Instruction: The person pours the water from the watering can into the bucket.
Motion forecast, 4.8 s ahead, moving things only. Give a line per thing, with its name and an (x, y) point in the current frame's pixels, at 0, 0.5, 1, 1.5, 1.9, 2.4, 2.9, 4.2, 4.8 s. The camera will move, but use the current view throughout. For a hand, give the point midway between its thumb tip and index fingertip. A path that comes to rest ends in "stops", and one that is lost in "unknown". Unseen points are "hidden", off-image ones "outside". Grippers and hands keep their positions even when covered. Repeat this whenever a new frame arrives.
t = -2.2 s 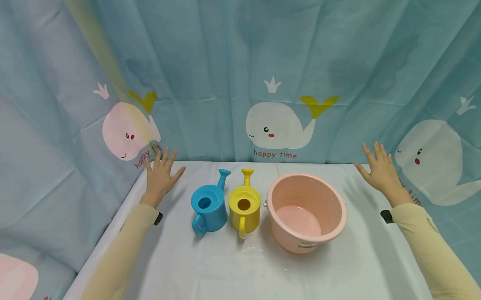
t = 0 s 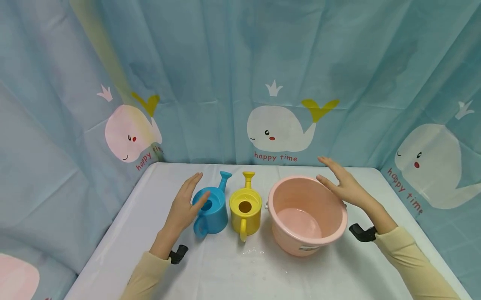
left hand: (200, 185) (211, 194) (220, 205) (229, 218) (237, 226) (242, 229) (243, 228) (232, 221) (229, 221)
right hand: (316, 169) (309, 176) (305, 180) (306, 182) unknown

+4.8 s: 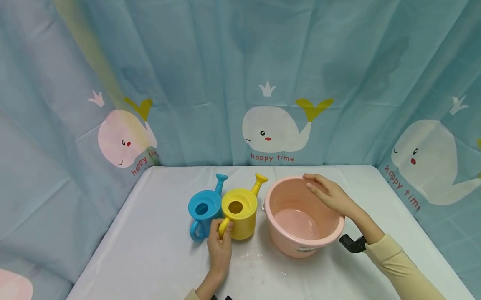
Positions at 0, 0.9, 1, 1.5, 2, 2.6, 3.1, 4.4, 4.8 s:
yellow watering can: (240, 212) (234, 211) (235, 213) (239, 215) (243, 210) (249, 205) stops
left hand: (225, 225) (213, 227) (212, 228) (212, 225) (216, 214) (222, 205) (225, 202) (228, 200) (229, 200)

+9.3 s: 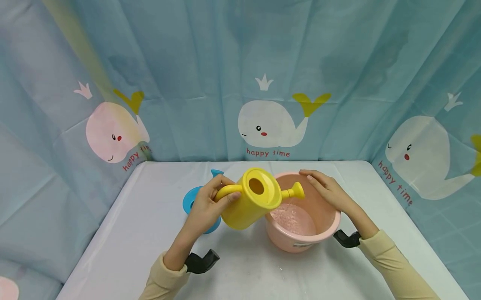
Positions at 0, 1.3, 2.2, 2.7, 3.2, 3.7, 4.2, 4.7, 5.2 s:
left hand: (233, 193) (237, 188) (236, 185) (237, 184) (239, 185) (241, 181) stops

